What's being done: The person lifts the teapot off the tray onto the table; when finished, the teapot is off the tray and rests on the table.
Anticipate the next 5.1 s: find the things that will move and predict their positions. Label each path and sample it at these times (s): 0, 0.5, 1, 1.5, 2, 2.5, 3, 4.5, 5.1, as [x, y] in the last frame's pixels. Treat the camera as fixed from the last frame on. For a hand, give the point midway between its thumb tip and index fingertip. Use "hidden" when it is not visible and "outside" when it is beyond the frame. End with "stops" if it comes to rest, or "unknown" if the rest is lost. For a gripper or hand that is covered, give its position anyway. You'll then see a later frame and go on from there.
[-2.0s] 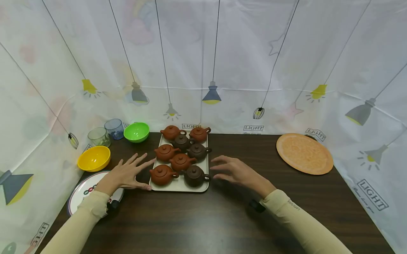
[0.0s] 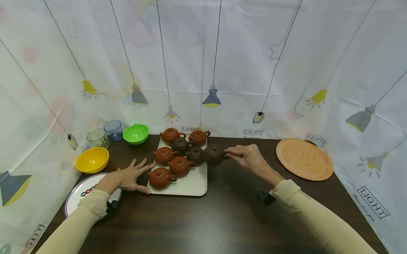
dark brown clay teapot: [214, 155] [221, 137] stops
red clay teapot: [160, 178] [160, 178] [160, 178] [160, 178] [160, 178] [160, 178] [160, 178] [159, 180] [197, 163]
right hand: [232, 153] [238, 136] [238, 136] [236, 137] [239, 133] [223, 132] [190, 153] [180, 177] [217, 160]

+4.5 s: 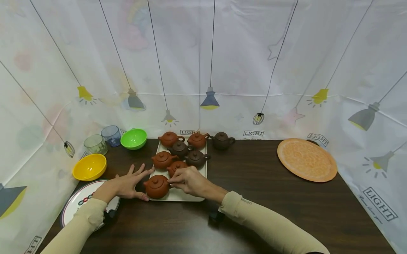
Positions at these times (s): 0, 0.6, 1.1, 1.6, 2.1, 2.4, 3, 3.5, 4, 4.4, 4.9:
red clay teapot: [157, 186] [195, 168] [238, 150] [250, 140] [244, 141] stops
right hand: [178, 182] [216, 163] [257, 148] [266, 139] [260, 140] [261, 140] [259, 138] [242, 136] [203, 167] [198, 169] [195, 171]

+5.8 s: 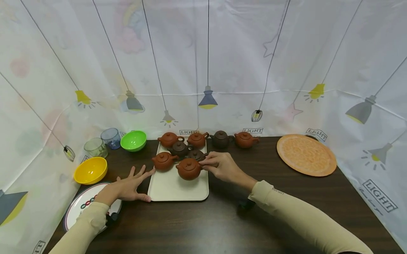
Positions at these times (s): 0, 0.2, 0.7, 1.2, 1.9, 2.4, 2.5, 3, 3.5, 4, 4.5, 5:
red clay teapot: [189, 169] [202, 163] [242, 139] [270, 129] [267, 140] stops
right hand: [209, 165] [222, 159] [261, 139] [285, 132] [282, 142] [282, 142] [282, 141] [264, 132] [237, 136] [213, 154] [211, 155] [216, 151]

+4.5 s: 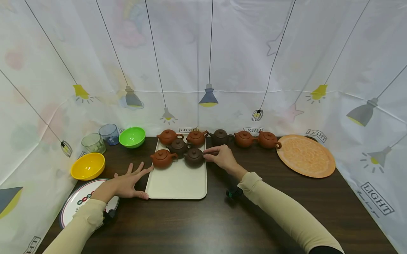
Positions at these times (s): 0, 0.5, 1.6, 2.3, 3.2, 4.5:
dark brown clay teapot: [194, 157] [198, 151] [217, 153] [217, 153] hidden [218, 153]
right hand: [211, 154] [215, 150] [235, 151] [234, 151] [203, 151] [180, 157]

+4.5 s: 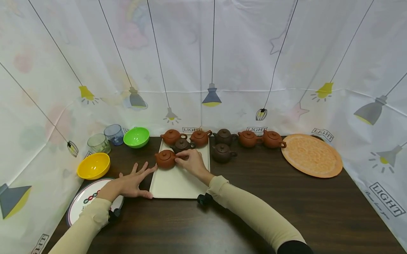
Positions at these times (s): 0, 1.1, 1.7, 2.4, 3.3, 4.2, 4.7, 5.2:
red clay teapot: [166, 159] [174, 157] [222, 147] [249, 148] [246, 152] stops
right hand: [183, 156] [194, 154] [241, 143] [267, 148] [263, 152] [235, 138] [199, 146] [197, 147]

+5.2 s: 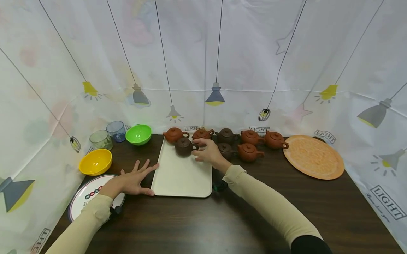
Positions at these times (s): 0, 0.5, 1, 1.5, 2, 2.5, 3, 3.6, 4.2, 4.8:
dark brown clay teapot: [184, 146] [183, 147] [186, 147] [214, 147] [263, 143] [275, 150] stops
right hand: [199, 146] [198, 147] [203, 146] [233, 148] [279, 144] [291, 152] [290, 155] [289, 153] [250, 142] [218, 132]

